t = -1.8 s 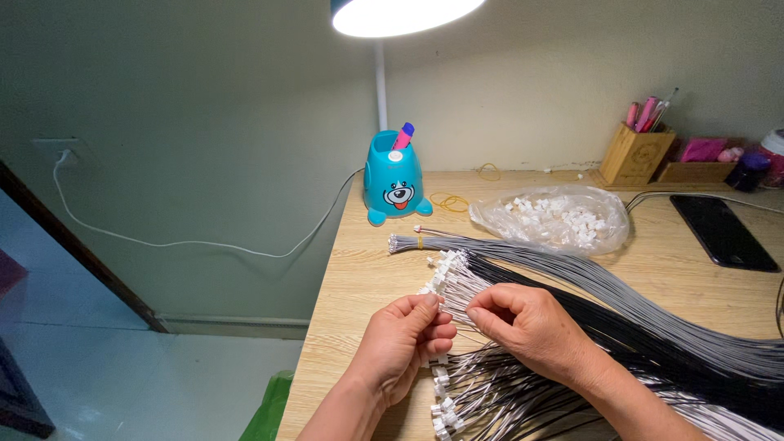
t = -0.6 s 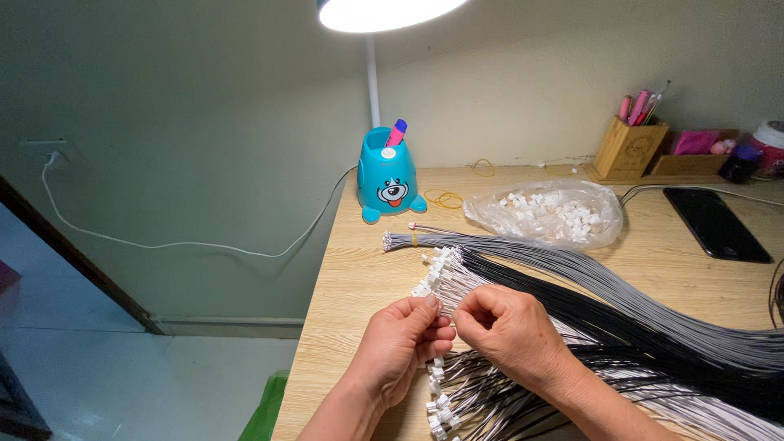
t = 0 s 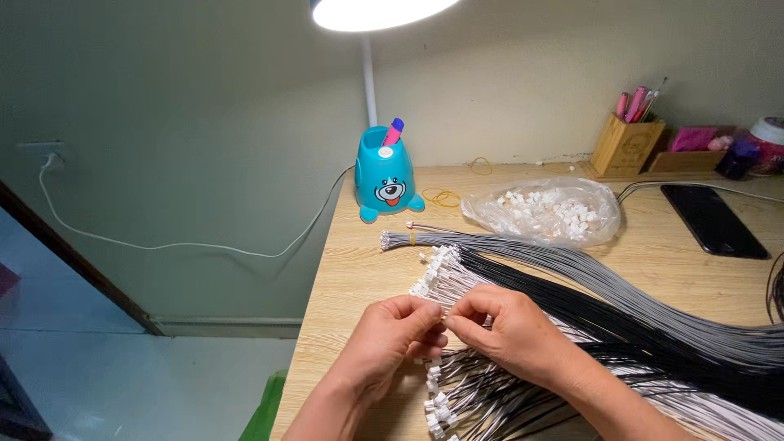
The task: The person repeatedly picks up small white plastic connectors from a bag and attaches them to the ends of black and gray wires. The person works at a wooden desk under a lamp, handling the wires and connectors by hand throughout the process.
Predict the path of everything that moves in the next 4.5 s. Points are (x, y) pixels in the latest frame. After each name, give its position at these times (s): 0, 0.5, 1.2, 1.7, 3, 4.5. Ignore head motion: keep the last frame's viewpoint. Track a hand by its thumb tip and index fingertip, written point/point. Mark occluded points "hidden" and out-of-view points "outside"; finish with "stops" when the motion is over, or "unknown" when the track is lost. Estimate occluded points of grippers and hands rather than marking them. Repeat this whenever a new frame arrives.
small white connector on a white wire: (442, 312) (413, 315) hidden hidden hidden hidden
small white connector on a white wire: hidden hidden (437, 298) (441, 300) (438, 304) (447, 311)
thin black wire: hidden hidden hidden (494, 275) (459, 307) (456, 314)
left hand: (440, 308)/(441, 318) (413, 324)/(413, 315) (431, 306)/(442, 299) (441, 304)/(440, 298) (436, 305)/(440, 301) (444, 314)/(446, 309)
right hand: (449, 323)/(457, 334) (460, 355)/(456, 353) (494, 276)/(495, 285) (499, 270)/(501, 281) (470, 312)/(472, 319) (463, 319)/(467, 323)

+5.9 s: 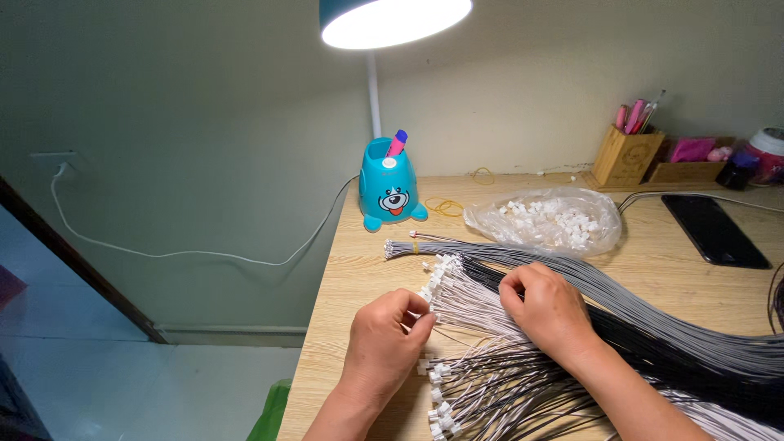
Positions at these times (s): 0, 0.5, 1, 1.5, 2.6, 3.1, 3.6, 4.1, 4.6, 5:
small white connector on a white wire: (431, 311) (439, 305) (435, 302) (443, 292) (450, 305) (455, 304) (460, 309) (461, 309) (457, 314) (414, 315)
thin black wire: hidden (507, 279) (477, 302) (480, 302) (472, 312) (476, 313) (477, 318) (477, 320) (470, 331) (459, 327)
left hand: (429, 316)/(427, 320) (435, 310)/(441, 305) (436, 307)/(435, 296) (440, 296)/(443, 285) (453, 306)/(452, 297) (453, 307)/(452, 295) (460, 310)/(457, 301) (462, 310)/(458, 301) (456, 313)/(456, 304) (422, 326)/(422, 314)
right hand: (509, 287)/(508, 297) (513, 283)/(507, 277) (487, 305)/(483, 307) (491, 307)/(485, 306) (482, 317)/(478, 316) (486, 318)/(483, 323) (487, 324)/(488, 334) (487, 323)/(485, 331) (475, 338)/(479, 340) (478, 330)/(467, 328)

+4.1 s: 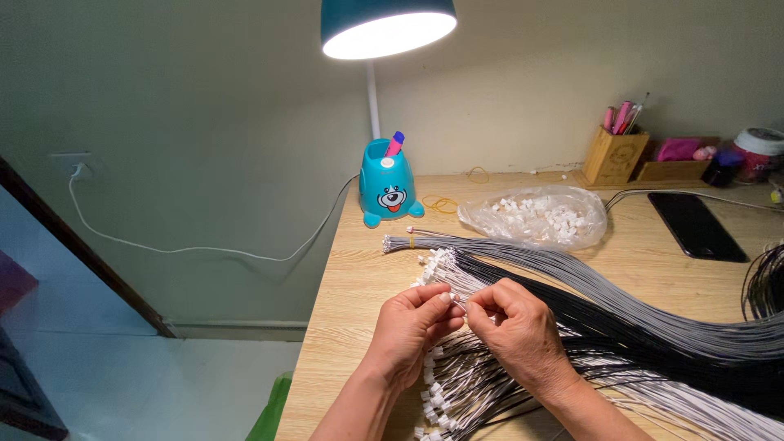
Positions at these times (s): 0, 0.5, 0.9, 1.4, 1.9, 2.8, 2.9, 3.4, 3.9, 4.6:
small white connector on a white wire: (451, 296) (447, 301) (408, 303) hidden hidden hidden hidden hidden hidden hidden
thin black wire: (464, 306) (458, 316) (449, 313) hidden hidden hidden hidden hidden hidden hidden
thin black wire: hidden hidden hidden hidden hidden (494, 266) (491, 274) (492, 276) (457, 295) (479, 295)
left hand: (451, 297)/(448, 290) (445, 300)/(446, 292) (415, 312)/(415, 302) (407, 301)/(411, 301) (414, 287)/(420, 284) (426, 287)/(432, 287) (425, 286)/(431, 287) (423, 288)/(428, 285) stops
right hand: (474, 308)/(472, 316) (462, 322)/(466, 324) (466, 316)/(456, 315) (492, 283)/(492, 285) (476, 292)/(473, 286) (502, 275)/(496, 270) (496, 280)/(491, 280) (495, 275)/(498, 284) (458, 300)/(464, 296) (479, 302)/(479, 307)

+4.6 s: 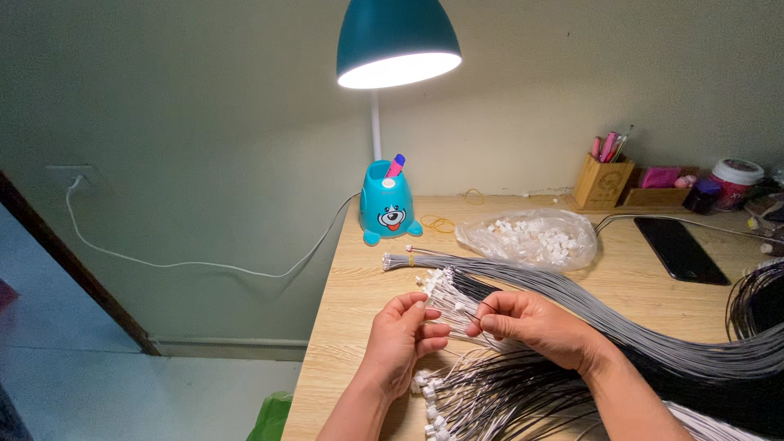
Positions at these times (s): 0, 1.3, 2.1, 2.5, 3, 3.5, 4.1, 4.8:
thin black wire: (479, 314) (459, 308) (451, 310) (449, 310) (450, 312) (454, 312) (455, 304) (453, 311)
right hand: (479, 321)/(479, 325) (462, 309)/(465, 322) (456, 315)/(458, 318) (453, 315)/(453, 315) (454, 317)/(457, 319) (462, 318)/(462, 322) (459, 310)/(460, 312) (459, 319)/(462, 324)

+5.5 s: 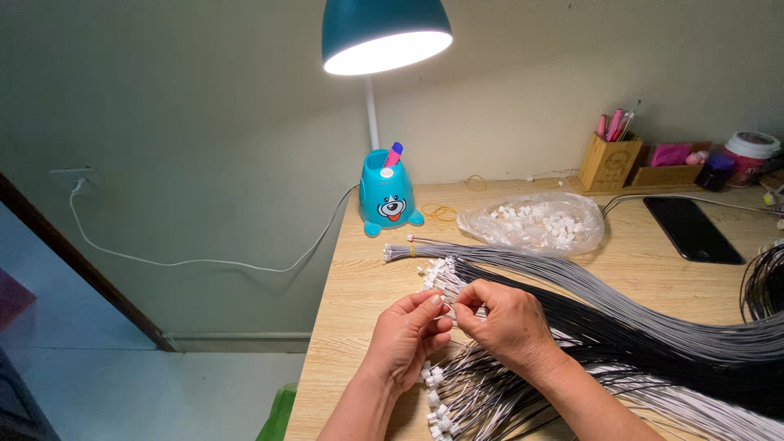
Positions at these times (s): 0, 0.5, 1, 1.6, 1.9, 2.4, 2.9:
small white connector on a white wire: (442, 298) (445, 302) (411, 302) hidden hidden hidden hidden
thin black wire: (453, 305) (452, 309) (448, 326) (445, 328) (445, 324) hidden hidden
left hand: (440, 299)/(440, 294) (444, 304)/(444, 299) (411, 290)/(412, 301) (423, 341)/(416, 331) (420, 331)/(419, 323) (413, 315)/(417, 312) (413, 314)/(418, 312)
right hand: (460, 308)/(461, 310) (458, 309)/(461, 312) (453, 330)/(477, 349) (463, 343)/(458, 342) (459, 332)/(455, 331) (443, 326)/(444, 324) (442, 326)/(447, 328)

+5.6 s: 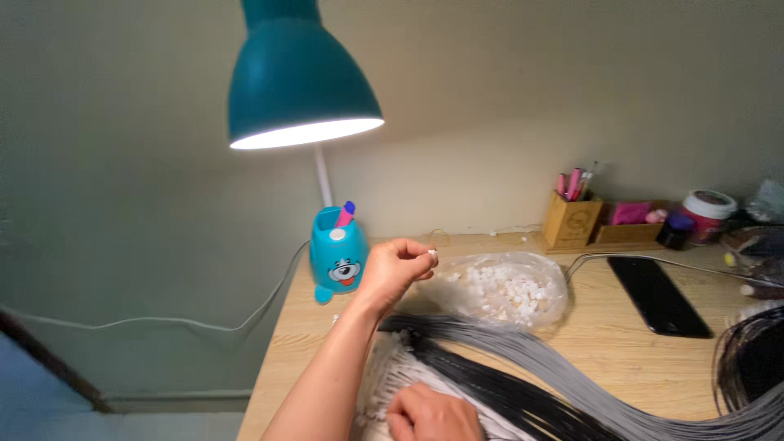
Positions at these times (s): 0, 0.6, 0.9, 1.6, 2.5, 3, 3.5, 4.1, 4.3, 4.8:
small white plastic connector: (432, 252) (425, 289) (428, 281) (405, 281) (423, 292) (428, 298) (431, 300) (439, 302) (440, 304) (435, 298)
thin white wire: hidden (455, 311) (447, 297) (453, 299) (445, 302) (445, 303) (445, 304) (447, 306) (446, 306) (465, 310)
left hand: (436, 256)/(432, 260) (428, 293)/(423, 286) (427, 282)/(428, 272) (399, 279)/(404, 270) (420, 292)/(427, 281) (426, 298)/(433, 290) (432, 302)/(435, 293) (438, 303)/(443, 297) (439, 304)/(445, 298) (432, 300)/(440, 291)
right hand: (398, 421)/(398, 421) (460, 314)/(460, 318) (453, 302)/(452, 299) (457, 299)/(454, 301) (453, 306)/(450, 306) (452, 306)/(447, 307) (452, 307)/(453, 311) (453, 310)/(453, 317) (451, 310)/(453, 319) (499, 263)/(499, 263)

